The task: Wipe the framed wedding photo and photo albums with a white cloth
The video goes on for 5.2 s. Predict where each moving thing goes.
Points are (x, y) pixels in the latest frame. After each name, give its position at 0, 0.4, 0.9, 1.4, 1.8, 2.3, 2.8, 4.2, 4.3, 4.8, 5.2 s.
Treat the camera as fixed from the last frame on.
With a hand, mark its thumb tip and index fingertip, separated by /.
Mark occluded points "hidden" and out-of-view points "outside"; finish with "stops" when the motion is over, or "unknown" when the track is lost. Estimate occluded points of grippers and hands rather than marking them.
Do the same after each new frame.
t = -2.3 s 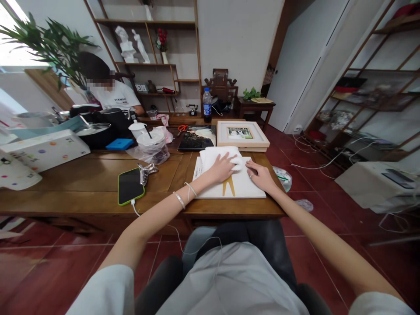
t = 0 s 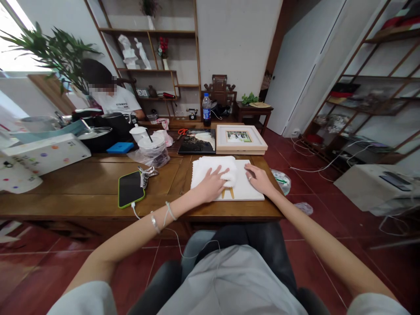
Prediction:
white cloth: (214, 172) (213, 195) (203, 163) (194, 200) (192, 165) (216, 162) (202, 162) (230, 185) (228, 174) (226, 183) (224, 182)
left hand: (224, 186)/(229, 182) (221, 218)/(224, 213) (217, 174)/(218, 170) (202, 223)/(204, 224) (207, 173)/(206, 173) (235, 167)/(231, 168) (219, 167)/(216, 168) (244, 201)/(246, 197) (241, 188)/(243, 185) (239, 200)/(241, 197) (238, 198)/(239, 195)

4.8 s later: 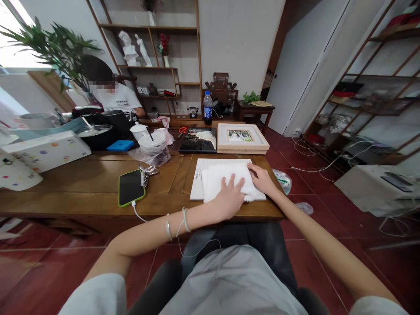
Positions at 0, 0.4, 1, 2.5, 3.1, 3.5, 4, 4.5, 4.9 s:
white cloth: (228, 183) (225, 182) (220, 165) (212, 172) (203, 173) (199, 166) (194, 192) (201, 163) (201, 189)
left hand: (241, 200)/(242, 197) (239, 198)/(240, 194) (236, 177)/(234, 176) (225, 184)/(228, 181) (216, 186)/(218, 185) (212, 177)/(214, 175) (204, 209)/(207, 211) (215, 174)/(216, 172) (212, 209)/(212, 209)

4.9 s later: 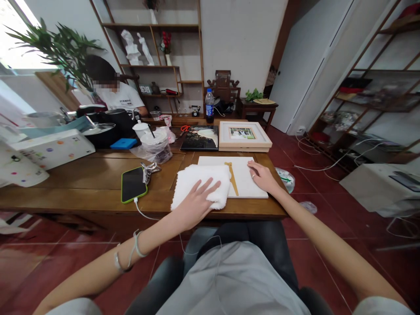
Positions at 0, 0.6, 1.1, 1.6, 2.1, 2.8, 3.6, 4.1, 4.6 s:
white cloth: (202, 186) (209, 161) (213, 181) (214, 162) (215, 184) (221, 170) (227, 162) (235, 190) (235, 163)
left hand: (213, 207)/(213, 206) (224, 171)/(224, 167) (222, 198)/(225, 195) (224, 173)/(226, 171) (224, 204)/(226, 198) (234, 186)/(238, 184) (243, 174)/(245, 172) (251, 212)/(251, 209) (251, 176)/(253, 174)
right hand: (252, 171)/(245, 165) (251, 171)/(246, 165) (252, 171)/(245, 165) (252, 171)/(245, 165) (252, 171)/(245, 165) (252, 172)/(245, 165) (252, 171)/(245, 164) (254, 172)/(245, 165) (258, 164)/(255, 156)

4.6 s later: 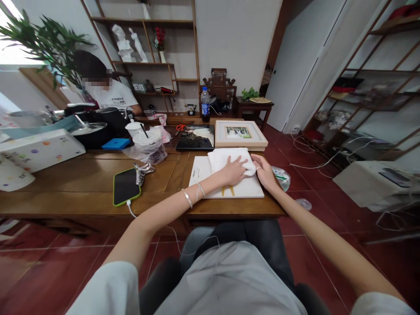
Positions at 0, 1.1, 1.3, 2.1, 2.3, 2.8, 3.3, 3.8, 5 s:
white cloth: (231, 163) (224, 162) (225, 177) (220, 162) (221, 170) (218, 179) (214, 166) (214, 190) (199, 198)
left hand: (247, 175)/(249, 173) (239, 174)/(241, 172) (238, 194)/(242, 191) (238, 177)/(238, 173) (237, 187)/(238, 183) (233, 195)/(236, 192) (229, 180)/(231, 178) (224, 211)/(228, 209) (207, 219)/(211, 222)
right hand: (254, 163)/(251, 155) (249, 170)/(241, 163) stops

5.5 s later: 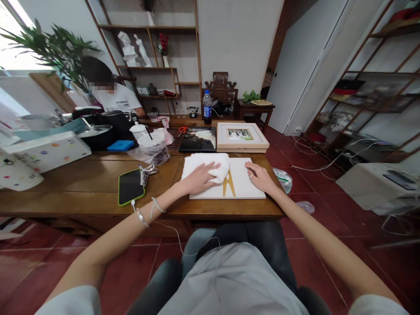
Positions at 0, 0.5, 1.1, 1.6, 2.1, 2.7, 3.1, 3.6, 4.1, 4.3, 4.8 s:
white cloth: (206, 169) (201, 169) (198, 175) (197, 167) (197, 188) (206, 168) (208, 189) (210, 160) (212, 189) (211, 192) (214, 161)
left hand: (218, 184)/(219, 181) (212, 179)/(211, 178) (207, 188)/(209, 189) (211, 180)/(210, 179) (208, 205)/(205, 206) (220, 178)/(220, 172) (219, 207)/(221, 204) (222, 170)/(223, 165) (221, 206)/(221, 201) (220, 214)/(219, 208) (227, 171)/(228, 168)

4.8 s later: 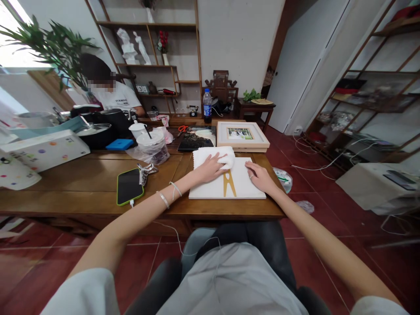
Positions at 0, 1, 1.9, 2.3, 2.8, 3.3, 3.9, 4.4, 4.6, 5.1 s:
white cloth: (213, 160) (217, 165) (231, 190) (228, 164) (236, 196) (228, 172) (226, 178) (224, 174) (221, 163) (209, 171)
left hand: (227, 171)/(228, 168) (235, 174)/(230, 173) (245, 208)/(243, 203) (246, 175)/(246, 170) (251, 218)/(251, 214) (245, 186)/(244, 182) (245, 196)/(244, 193) (242, 189)/(242, 185) (240, 173)/(236, 170) (226, 185)/(224, 184)

